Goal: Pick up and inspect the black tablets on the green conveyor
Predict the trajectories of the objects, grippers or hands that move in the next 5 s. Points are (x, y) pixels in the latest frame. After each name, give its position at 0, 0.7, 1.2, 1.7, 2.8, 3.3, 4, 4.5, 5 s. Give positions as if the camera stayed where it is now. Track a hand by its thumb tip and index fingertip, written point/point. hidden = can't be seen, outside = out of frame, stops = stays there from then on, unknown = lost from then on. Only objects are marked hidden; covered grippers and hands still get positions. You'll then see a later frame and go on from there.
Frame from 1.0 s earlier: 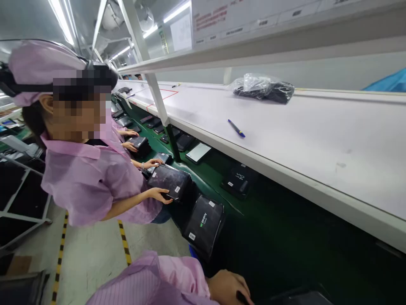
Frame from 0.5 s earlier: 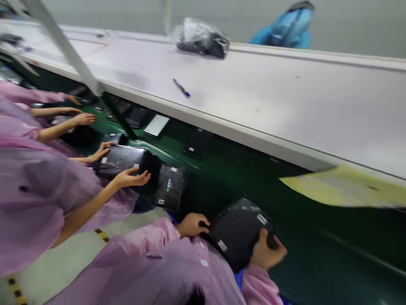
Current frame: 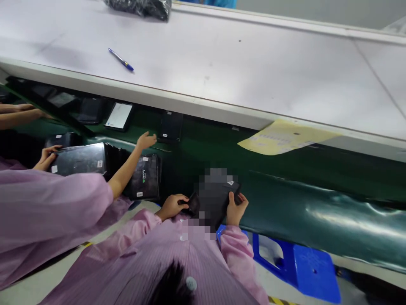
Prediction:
black tablet in plastic film: (214, 199) (214, 200) (202, 194) (143, 178) hidden hidden hidden hidden (148, 179)
black tablet in plastic film: hidden hidden (220, 192) (220, 192) (257, 233) (255, 224) (248, 218) (255, 223) (249, 224)
left hand: (189, 205)/(189, 201) (189, 201)/(188, 201) (188, 197)/(184, 189) (133, 183)/(132, 177) unknown
right hand: (232, 193)/(238, 194) (226, 199)/(229, 198) (219, 195)/(223, 188) (158, 178)/(155, 171) (221, 203)/(236, 197) (216, 194)/(226, 193) (219, 192)/(221, 189) (219, 192)/(223, 190) (227, 197)/(235, 194)

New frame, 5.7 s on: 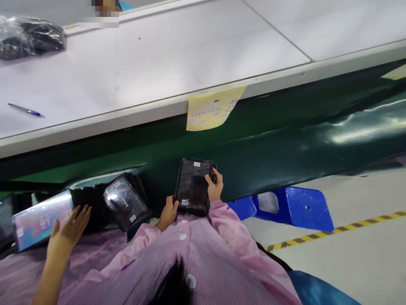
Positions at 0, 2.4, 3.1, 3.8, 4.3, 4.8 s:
right hand: (208, 176)/(212, 169) (212, 181)/(216, 172) (211, 183)/(215, 174) (213, 184)/(215, 174) (208, 175)/(212, 168) (208, 176)/(212, 168)

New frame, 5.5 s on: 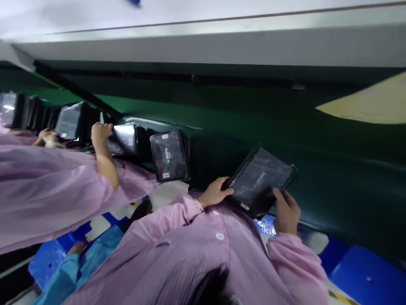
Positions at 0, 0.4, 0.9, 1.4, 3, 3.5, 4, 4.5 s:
black tablet in plastic film: (260, 180) (202, 153) (176, 150) (164, 154) stops
black tablet in plastic film: hidden (260, 173) (260, 173) (255, 183) (253, 188) (254, 189) (256, 189) (260, 188)
left hand: (232, 190)/(231, 179) (174, 179)/(172, 167) (151, 172)/(153, 166) (220, 190)/(223, 183) unknown
right hand: (274, 189)/(277, 187) (211, 157)/(216, 145) (215, 156)/(218, 146) (283, 180)/(295, 178) (272, 188)/(280, 191) (274, 189)/(282, 191) (284, 186)/(287, 190) (294, 180)/(289, 183)

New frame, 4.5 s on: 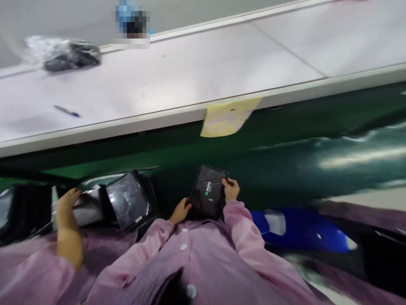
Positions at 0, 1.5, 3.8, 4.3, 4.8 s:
black tablet in plastic film: (209, 191) (122, 205) hidden (122, 203) (122, 203)
black tablet with two white labels: hidden (205, 189) (203, 199) (207, 192) (206, 191)
left hand: (189, 205)/(190, 200) (143, 210)/(147, 207) (213, 204)/(211, 199) (189, 206)/(189, 203) (189, 206)/(189, 202)
right hand: (225, 175)/(225, 179) (211, 181)/(216, 173) (232, 191)/(234, 191) (223, 187)/(224, 182) (223, 187)/(224, 182)

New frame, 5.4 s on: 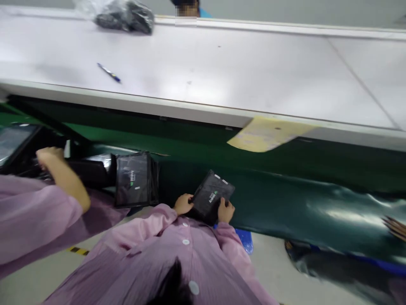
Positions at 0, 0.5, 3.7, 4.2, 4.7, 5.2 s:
black tablet with two white labels: (212, 197) (190, 176) hidden (133, 177) (133, 177) hidden
black tablet with two white labels: hidden hidden (212, 205) (208, 197) (205, 188) (140, 177)
left hand: (192, 203)/(193, 197) (167, 192)/(168, 185) unknown

